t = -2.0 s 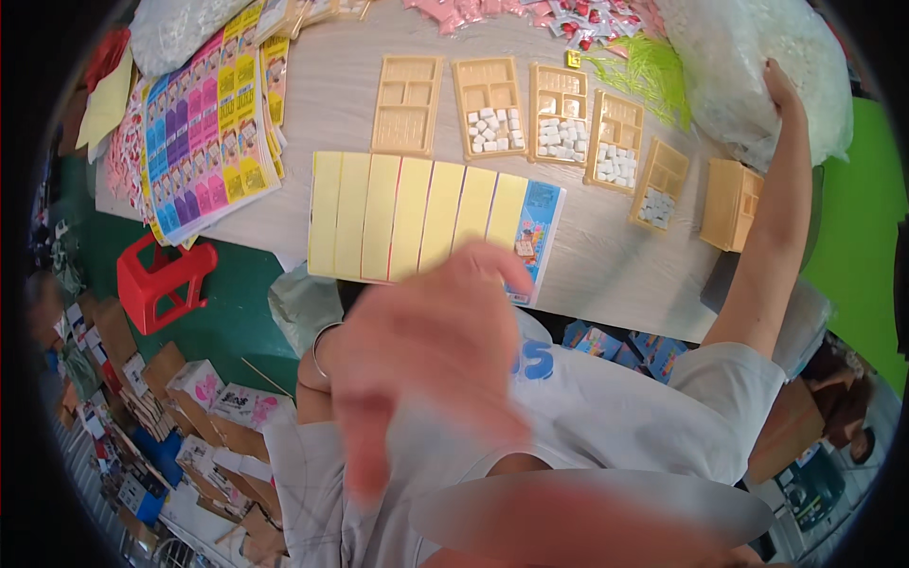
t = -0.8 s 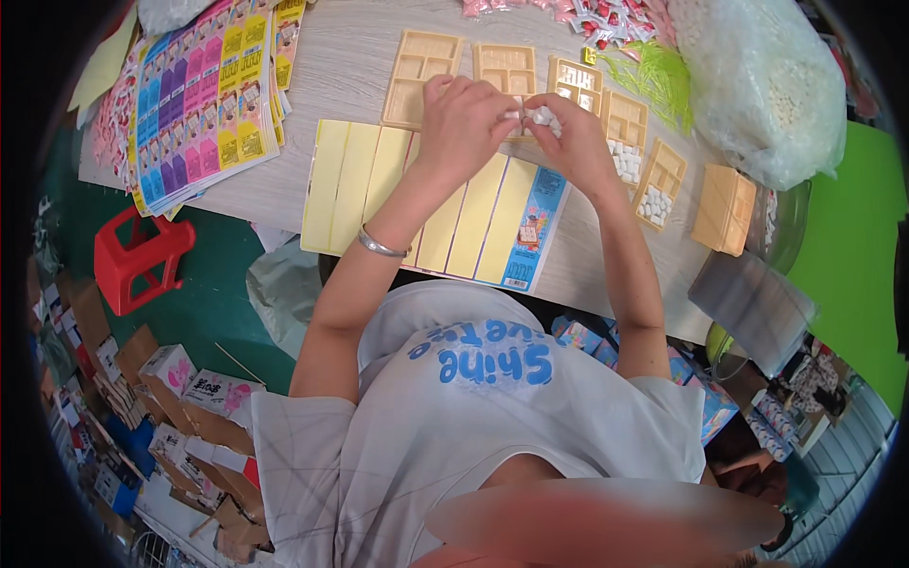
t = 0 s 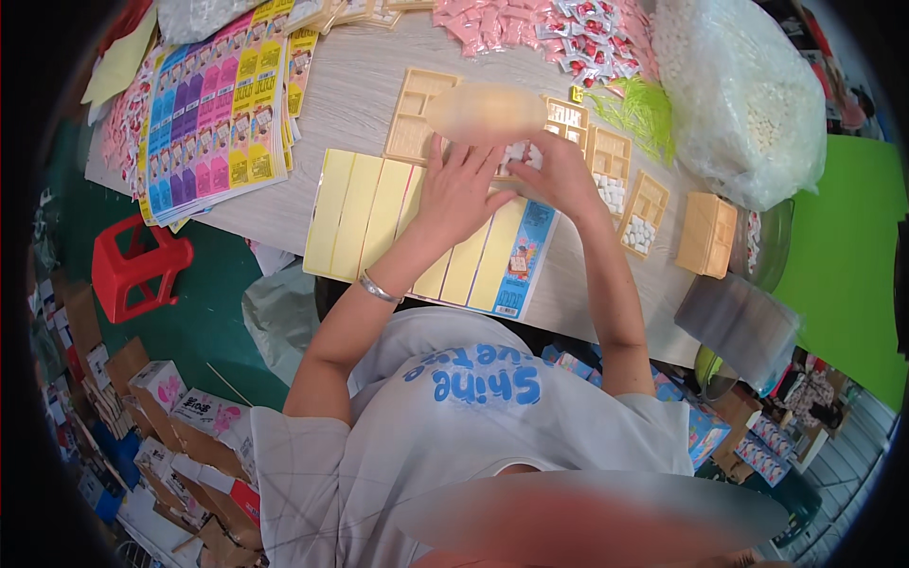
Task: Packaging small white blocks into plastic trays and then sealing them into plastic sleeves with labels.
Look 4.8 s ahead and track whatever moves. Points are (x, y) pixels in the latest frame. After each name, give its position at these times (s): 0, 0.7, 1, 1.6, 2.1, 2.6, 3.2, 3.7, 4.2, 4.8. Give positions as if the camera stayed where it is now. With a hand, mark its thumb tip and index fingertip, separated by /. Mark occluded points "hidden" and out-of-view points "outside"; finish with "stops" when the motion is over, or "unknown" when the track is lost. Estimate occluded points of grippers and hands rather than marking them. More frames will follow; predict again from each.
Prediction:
beige plastic compartment tray: (420, 115) (420, 115) (420, 115) (420, 115) (420, 115) (420, 115) (420, 113) (438, 118) stops
handful of small white blocks: (525, 155) (571, 171) (540, 179) (559, 193) (547, 205) hidden hidden hidden hidden hidden
handful of small white blocks: hidden hidden hidden hidden hidden hidden hidden hidden (609, 109) (464, 117)
left hand: (507, 191)/(501, 141) (517, 198)/(512, 137) (471, 162)/(479, 130) (496, 170)/(497, 162) (499, 189)/(510, 145) (490, 161)/(503, 121) (439, 147)/(440, 84) (434, 167)/(431, 117) (442, 164)/(442, 117) (445, 167)/(436, 118)
right hand: (512, 162)/(515, 137) (552, 164)/(550, 148) (520, 180)/(518, 161) (536, 183)/(539, 169) (525, 192)/(530, 186) (497, 187)/(506, 181) (770, 114)/(775, 121) (766, 114)/(776, 118) (638, 81)/(626, 73) (474, 108)/(466, 103)

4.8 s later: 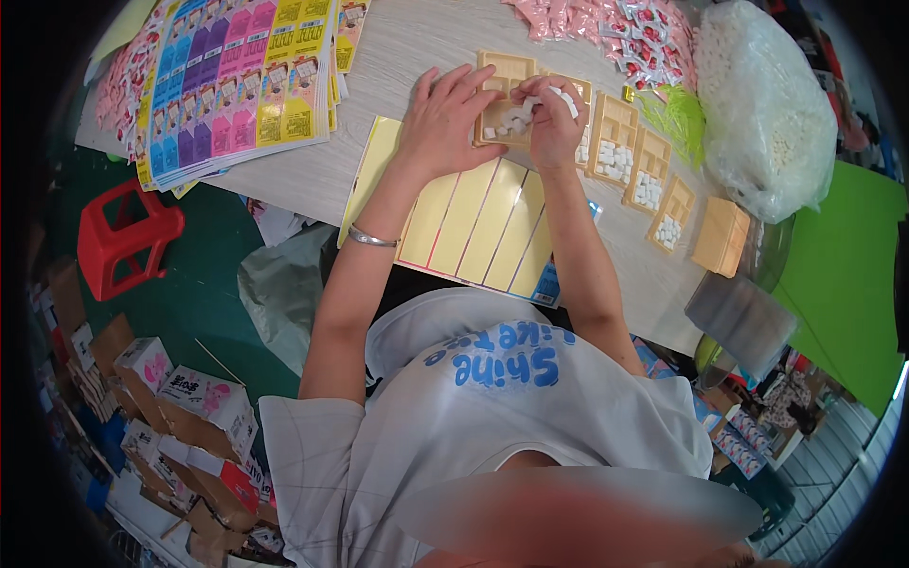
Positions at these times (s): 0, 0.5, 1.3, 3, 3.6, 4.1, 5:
handful of small white blocks: (547, 102) (528, 113) (522, 121) stops
left hand: (498, 146)/(495, 96) (498, 144)/(500, 95) (468, 134)/(464, 110) (500, 119)/(499, 109) (485, 122)/(488, 109) (506, 116)/(505, 110) (495, 102)/(495, 95)
right hand: (542, 92)/(534, 87) (546, 98)/(528, 86) (536, 110)/(531, 96) (535, 120)/(532, 113) (509, 105)/(508, 94) (551, 120)/(556, 104) (531, 124)/(530, 114)

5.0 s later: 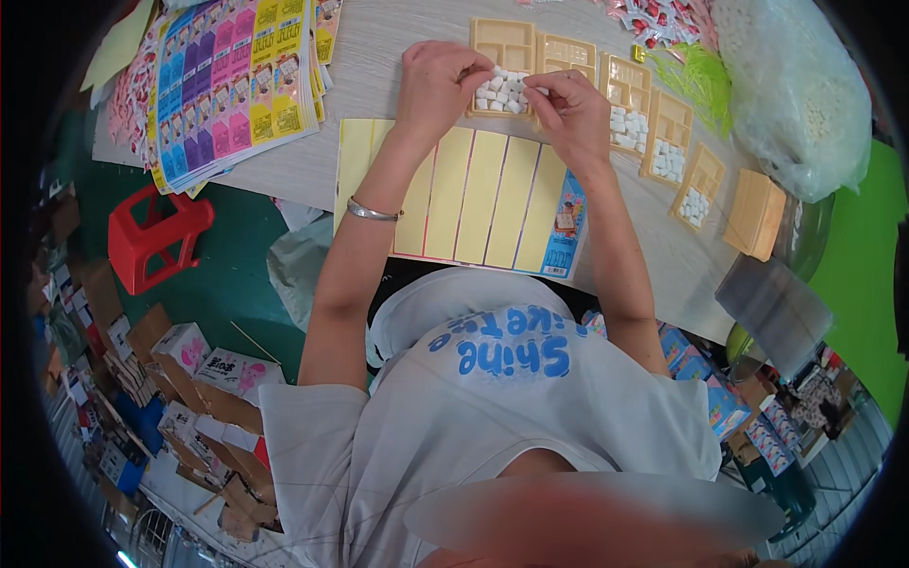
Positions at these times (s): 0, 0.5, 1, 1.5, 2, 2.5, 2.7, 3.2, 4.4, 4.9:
left hand: (487, 72)/(486, 65) (482, 72)/(482, 65) (486, 80)/(485, 73) (483, 70)/(479, 65) (487, 92)/(489, 65) (505, 117)/(500, 63) (523, 125)/(519, 63) (536, 128)/(519, 58) (477, 62)/(473, 26) (480, 71)/(483, 52)
right hand: (529, 92)/(526, 81) (531, 90)/(529, 80) (501, 76)/(501, 65) (499, 73)/(500, 64) (533, 81)/(535, 66) (563, 93)/(565, 82) (664, 88)/(667, 78) (820, 100)/(829, 103) (697, 56)/(698, 51) (637, 283)/(635, 278)

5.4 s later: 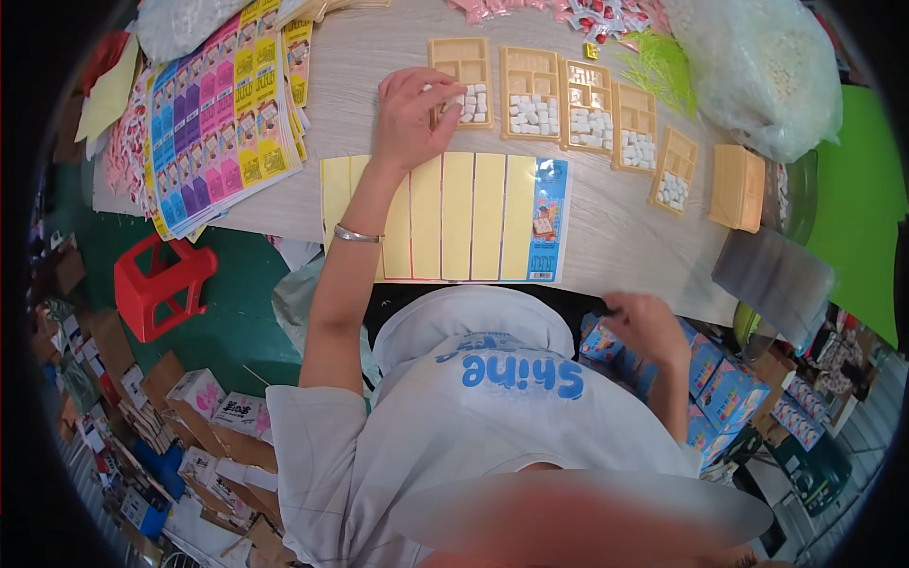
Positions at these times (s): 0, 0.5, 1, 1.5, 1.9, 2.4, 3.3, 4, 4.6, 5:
left hand: (450, 102)/(460, 91) (423, 92)/(439, 68) (473, 113)/(461, 90) (479, 110)/(458, 80) (475, 108)/(455, 80) (492, 131)/(488, 85) (439, 75)/(445, 49) (460, 97)/(462, 72) (546, 110)/(520, 62) (552, 130)/(535, 73)
right hand: (611, 315)/(608, 296) (447, 120)/(440, 100) (497, 122)/(493, 107) (506, 119)/(503, 100) (490, 120)/(490, 103) (609, 70)/(611, 60) (543, 51)/(541, 42) (662, 67)/(665, 67) (588, 57)/(587, 48) (636, 63)/(638, 62)

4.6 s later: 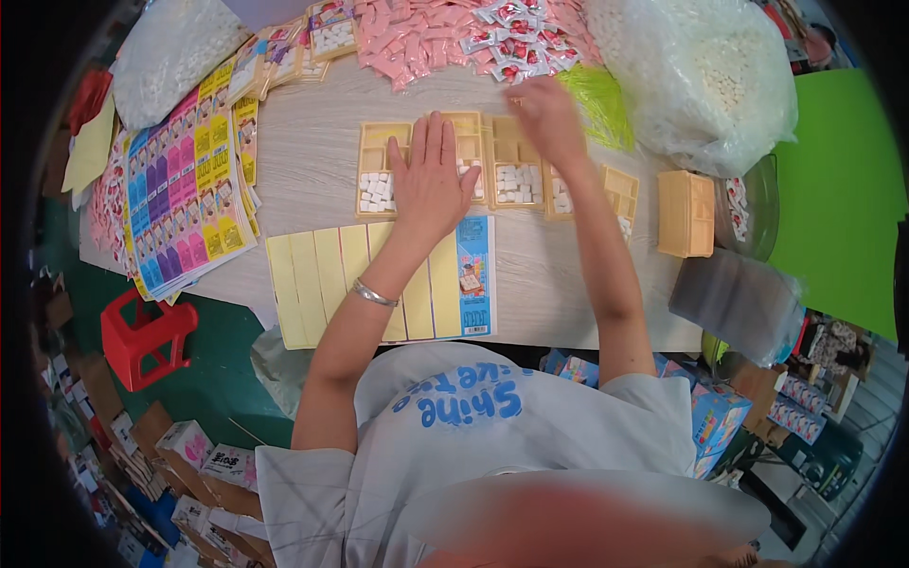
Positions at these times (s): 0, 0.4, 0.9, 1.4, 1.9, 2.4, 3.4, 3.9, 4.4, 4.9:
small pink packet: hidden hidden hidden hidden hidden hidden hidden hidden (380, 67) (399, 129)
small pink packet: hidden hidden hidden hidden hidden hidden hidden hidden (464, 54) (459, 132)
left hand: (476, 168)/(447, 122) (482, 188)/(461, 132) (487, 206)/(459, 146) (516, 205)/(491, 138) (564, 205)/(567, 156) (557, 212)/(564, 167) (459, 282)/(450, 236) (414, 148)/(406, 145) (387, 68)/(370, 78) (400, 129)/(395, 123)
right hand: (513, 107)/(512, 97) (568, 103)/(571, 101) (568, 117)/(568, 111) (578, 129)/(579, 126) (603, 114)/(604, 112) (636, 153)/(637, 148) (563, 71)/(571, 71) (476, 58)/(482, 51) (462, 65)/(475, 64) (453, 54)/(462, 50)

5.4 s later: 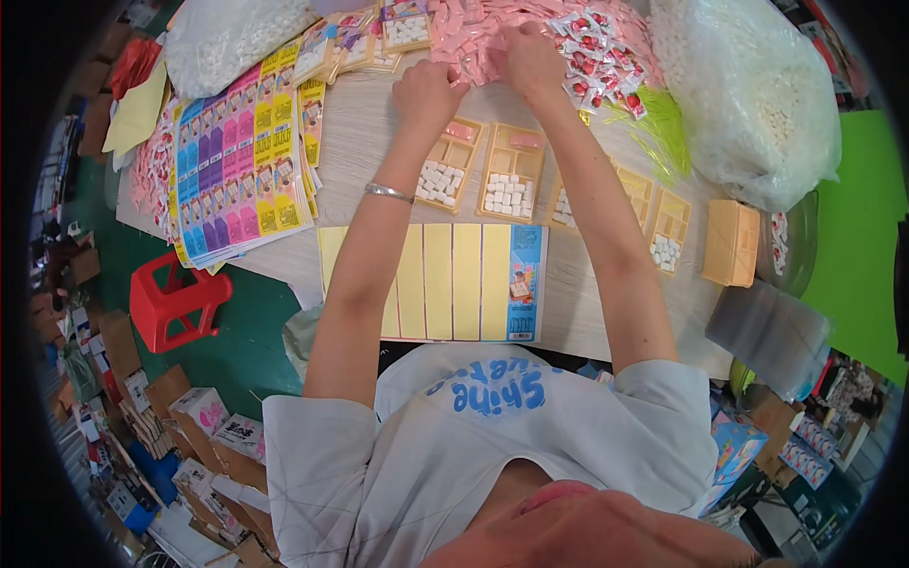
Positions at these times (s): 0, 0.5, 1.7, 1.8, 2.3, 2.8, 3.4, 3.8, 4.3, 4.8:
small pink packet: (459, 74) (555, 122) hidden hidden (596, 161) stops
small pink packet: (497, 45) (641, 149) (638, 187) (638, 187) (638, 187) (638, 187) (638, 187) (638, 187) (638, 187) hidden
small pink packet: hidden hidden (519, 63) (527, 60) (673, 209) hidden hidden hidden hidden hidden
red and white sachet: hidden hidden hidden hidden hidden (651, 111) (696, 221) stops
red and white sachet: hidden hidden hidden hidden hidden hidden hidden hidden (649, 68) (606, 197)
left hand: (463, 85)/(447, 78) (547, 115)/(538, 113) (490, 272)/(498, 264) (490, 273)/(497, 264) (486, 274)/(491, 261) (487, 272)/(491, 263) (486, 269)/(490, 261) (485, 269)/(490, 262) (491, 268)/(495, 262) (597, 192)/(595, 215)
right hand: (499, 43)/(510, 39) (631, 149)/(634, 147) (514, 67)/(520, 62) (533, 65)/(538, 61) (681, 205)/(687, 204) (643, 115)/(648, 113) (685, 206)/(686, 203) (676, 189)/(677, 182) (645, 72)/(651, 78) (619, 209)/(616, 203)

